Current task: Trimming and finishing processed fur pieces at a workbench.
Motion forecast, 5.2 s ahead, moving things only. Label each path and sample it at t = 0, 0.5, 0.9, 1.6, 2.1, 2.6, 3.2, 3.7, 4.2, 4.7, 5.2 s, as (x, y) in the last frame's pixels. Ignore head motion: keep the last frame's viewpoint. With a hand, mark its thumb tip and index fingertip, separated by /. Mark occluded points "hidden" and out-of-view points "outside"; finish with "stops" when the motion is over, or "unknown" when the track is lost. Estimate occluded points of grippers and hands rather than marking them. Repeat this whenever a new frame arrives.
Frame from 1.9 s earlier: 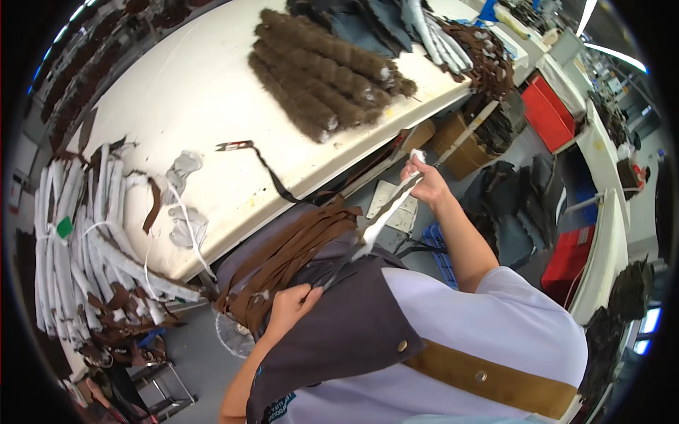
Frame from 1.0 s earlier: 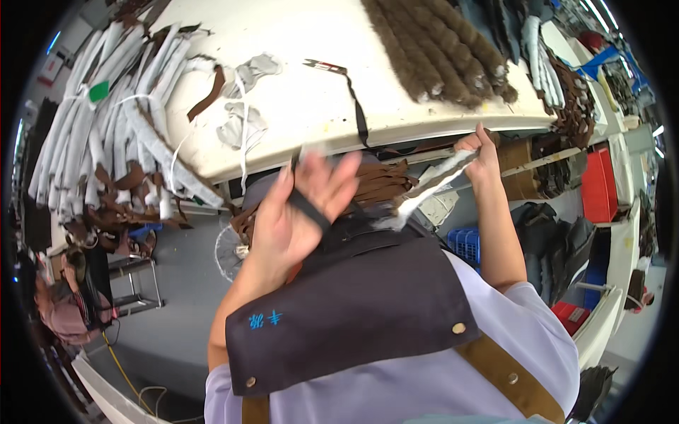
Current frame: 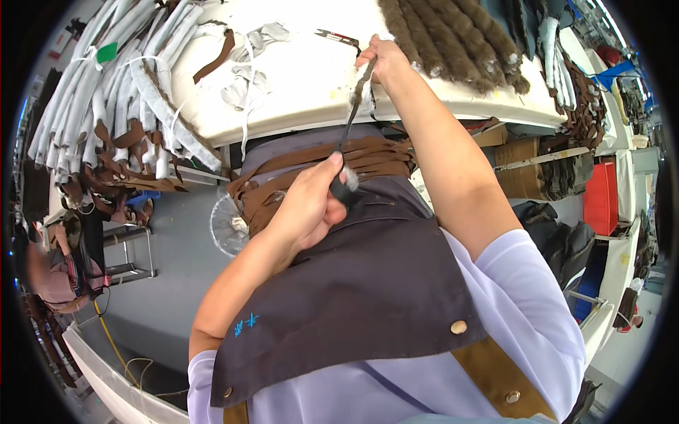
brown fur tube with white lining: (365, 81) (362, 81) (346, 92) (287, 175) (282, 95) (289, 99) (327, 106) (328, 99) (340, 125) (334, 120) (336, 111)
black ribbon: (343, 159) (312, 186) (275, 220) (227, 165) (264, 51) hidden hidden hidden hidden hidden hidden
left hand: (336, 152)/(336, 179) (298, 207)/(301, 239) (254, 262)/(259, 290) (241, 181)/(233, 170) (261, 62)/(254, 66) (266, 59)/(262, 63) (237, 69)/(249, 55) (235, 68)/(246, 53) (231, 66)/(241, 51) (230, 72)/(240, 52) (249, 62)/(249, 54)
right hand: (374, 39)/(369, 40) (375, 41)/(371, 41) (376, 36)/(373, 36) (324, 94)/(266, 137) (248, 64)/(250, 76) (294, 119)/(301, 134) (422, 172)/(420, 169) (392, 147)/(406, 137) (413, 194)/(433, 193) (412, 177)/(410, 175) (468, 221)/(471, 223)

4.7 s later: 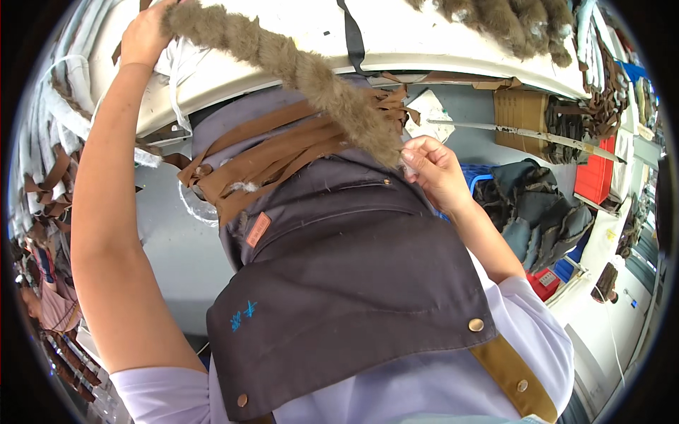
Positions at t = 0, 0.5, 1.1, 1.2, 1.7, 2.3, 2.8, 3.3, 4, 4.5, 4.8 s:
brown fur tube with white lining: (302, 72) (307, 54) (226, 10) (199, 39) (174, 123) (252, 97) (237, 92) (221, 103) (177, 113) (160, 150) (149, 152)
black ribbon: hidden hidden outside outside (166, 90) (170, 139) (208, 123) (200, 127) (166, 148) (175, 166) (163, 179)
red-handled thread snips: outside outside outside outside outside outside outside outside outside (172, 128) (169, 182)
left hand: (163, 28)/(172, 2) (181, 12)/(181, 2) (146, 38)/(145, 6) (141, 75)/(131, 30) (179, 146)/(141, 109) (126, 207)/(114, 206) (179, 123)/(184, 150) (170, 132)/(212, 138) (140, 154)/(178, 169) (142, 174)/(177, 182) (121, 192)/(170, 170)
right hand: (411, 152)/(408, 148) (467, 184)/(469, 186) (174, 217)/(170, 205) (179, 215)/(166, 203) (196, 179)/(160, 115) (255, 120)/(228, 59) (268, 119)/(240, 61) (228, 143)/(229, 95) (225, 13)/(219, 29) (180, 71)/(165, 175) (169, 144)/(187, 223)

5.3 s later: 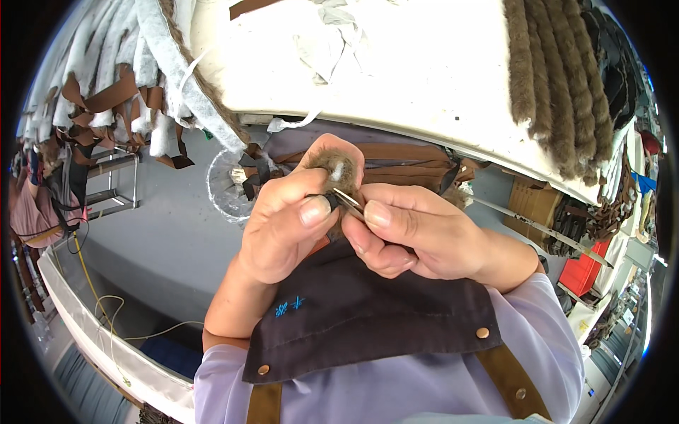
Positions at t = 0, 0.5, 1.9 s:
brown fur tube with white lining: (339, 176) (332, 180) (411, 125)
black ribbon: (330, 200) (320, 198) (256, 165)
red-handled thread snips: (358, 210) (340, 202) (438, 21)
left hand: (308, 202)/(332, 220) (298, 197)/(311, 227) (353, 187)/(348, 148)
right hand: (377, 197)/(367, 249) (356, 191)/(359, 237) (410, 37)/(392, 48)

